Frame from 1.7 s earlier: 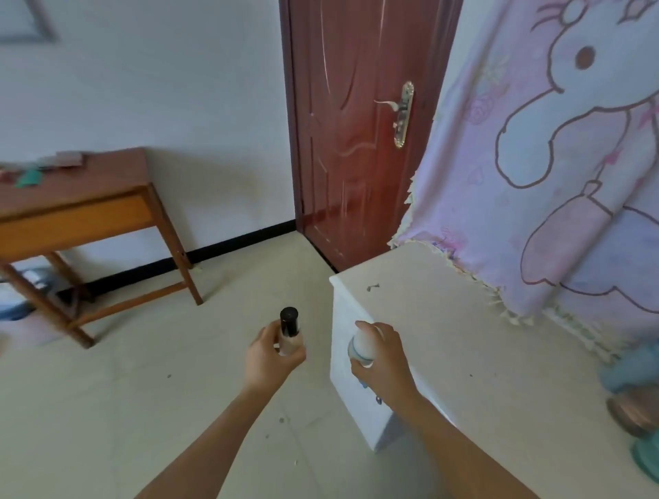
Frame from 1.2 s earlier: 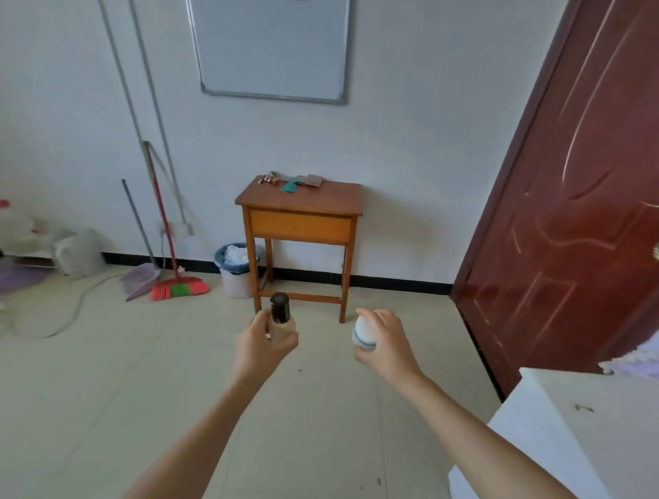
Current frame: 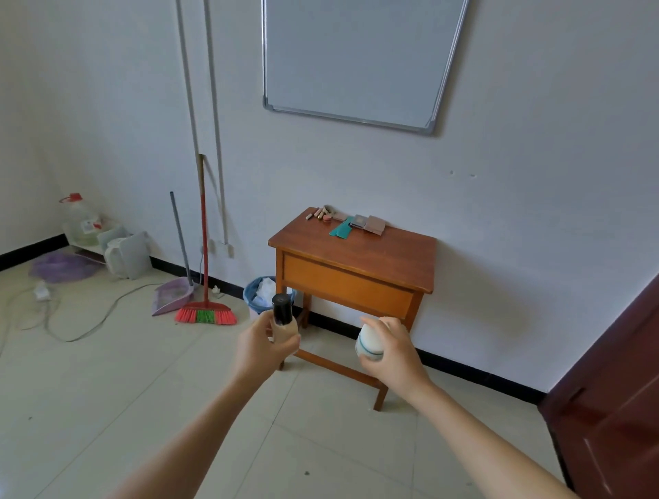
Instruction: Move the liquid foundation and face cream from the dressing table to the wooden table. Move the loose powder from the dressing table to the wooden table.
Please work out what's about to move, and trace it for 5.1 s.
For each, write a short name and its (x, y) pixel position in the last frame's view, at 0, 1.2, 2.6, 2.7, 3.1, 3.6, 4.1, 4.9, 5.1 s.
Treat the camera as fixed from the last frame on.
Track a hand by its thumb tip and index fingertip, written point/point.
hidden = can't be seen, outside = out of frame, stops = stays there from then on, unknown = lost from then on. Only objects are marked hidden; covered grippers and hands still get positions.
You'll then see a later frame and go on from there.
foundation bottle with black cap: (283, 318) (349, 235) (360, 224) (359, 223) (358, 223) (358, 223) (358, 223) hidden hidden
small white face cream jar: (370, 343) (393, 255) (372, 235) (372, 234) (372, 233) (372, 233) (372, 233) hidden hidden
left hand: (300, 335)/(290, 316) (357, 243)/(352, 237) (363, 226)/(358, 219) (361, 226)/(356, 217) (359, 225)/(357, 219) (384, 239)/(387, 237) (393, 257)/(402, 259) (268, 404)/(291, 425) (245, 467)/(267, 496)
right hand: (357, 353)/(358, 316) (385, 257)/(389, 243) (365, 237)/(374, 227) (368, 237)/(378, 225) (381, 239)/(392, 228) (409, 261)/(427, 254) (378, 301)/(400, 306) outside outside

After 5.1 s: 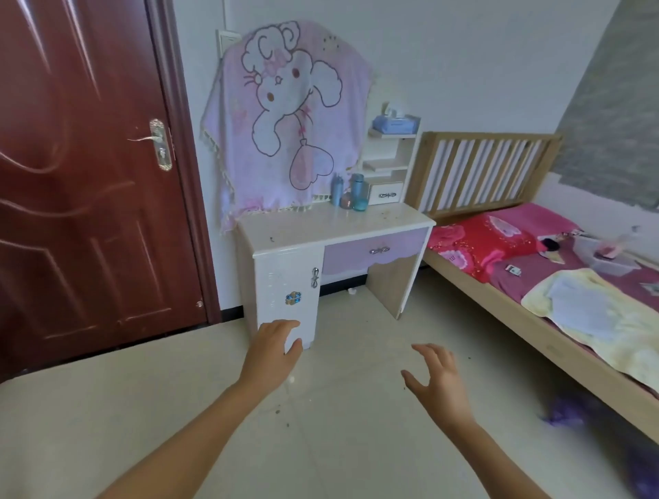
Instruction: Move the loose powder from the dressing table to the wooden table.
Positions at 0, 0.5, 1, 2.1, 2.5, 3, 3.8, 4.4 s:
left hand: (296, 335)/(297, 317) (326, 254)/(326, 246) (350, 234)/(350, 234) (353, 201)/(348, 195) (350, 208)/(344, 203) (352, 207)/(346, 197) (356, 211)/(346, 203) (345, 203)/(332, 193)
right hand: (402, 376)/(410, 348) (407, 285)/(415, 263) (418, 254)/(425, 238) (383, 210)/(384, 201) (375, 214)/(375, 209) (359, 204)/(358, 198) (363, 208)/(358, 202) (359, 193)/(352, 186)

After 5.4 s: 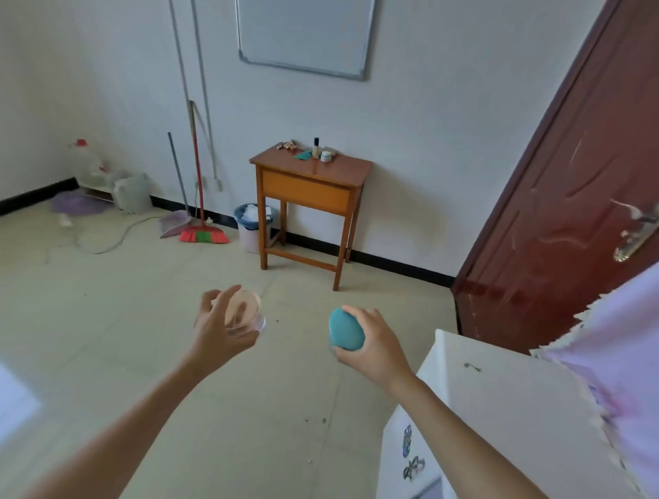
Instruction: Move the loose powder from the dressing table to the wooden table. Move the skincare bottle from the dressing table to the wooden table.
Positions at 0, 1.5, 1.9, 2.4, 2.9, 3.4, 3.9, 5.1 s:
round pink loose powder jar: (244, 313) (165, 158) (194, 140) (263, 145) (312, 150) (337, 141) stops
teal cosmetic jar: (346, 329) (213, 168) (232, 147) (291, 150) (332, 155) (351, 147) (357, 147) (355, 143)
left hand: (257, 332)/(241, 290) (178, 168)/(166, 148) (203, 149)/(196, 133) (269, 153)/(268, 141) (316, 159)/(316, 148) (341, 148)/(341, 140) (347, 152)/(345, 146) (352, 148)/(354, 143)
right hand: (331, 347)/(339, 305) (205, 174)/(211, 158) (226, 153)/(233, 141) (286, 156)/(296, 146) (327, 161)/(337, 154) (347, 152)/(358, 147) (352, 153)/(360, 148) (360, 151)/(368, 147)

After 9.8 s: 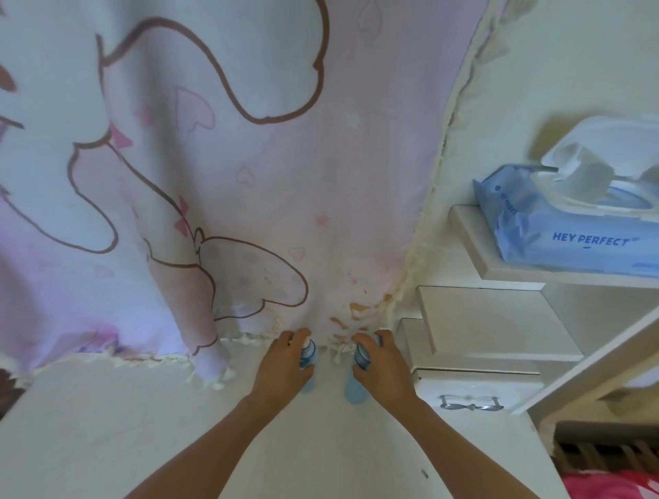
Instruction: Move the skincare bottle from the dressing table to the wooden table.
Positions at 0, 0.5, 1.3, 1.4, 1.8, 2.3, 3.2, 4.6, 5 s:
blue bottle with white pump: (307, 360) (172, 431) hidden hidden hidden hidden hidden hidden hidden
blue bottle with flat blue cap: (359, 371) (244, 406) hidden hidden hidden hidden hidden hidden hidden
left hand: (306, 375)/(312, 338) (178, 440)/(161, 401) unknown
right hand: (354, 360)/(350, 332) (232, 412)/(216, 379) unknown

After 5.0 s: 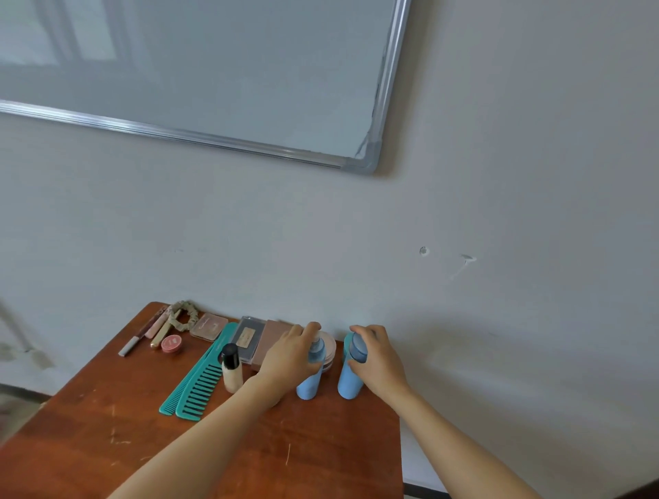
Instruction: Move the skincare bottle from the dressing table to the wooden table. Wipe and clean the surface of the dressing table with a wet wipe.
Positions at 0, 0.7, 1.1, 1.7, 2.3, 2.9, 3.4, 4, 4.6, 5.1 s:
left hand: (318, 355)/(319, 322) (329, 378)/(324, 366) (423, 443)/(423, 425) unknown
right hand: (350, 357)/(351, 325) (380, 376)/(388, 340) (470, 493)/(484, 462) unknown

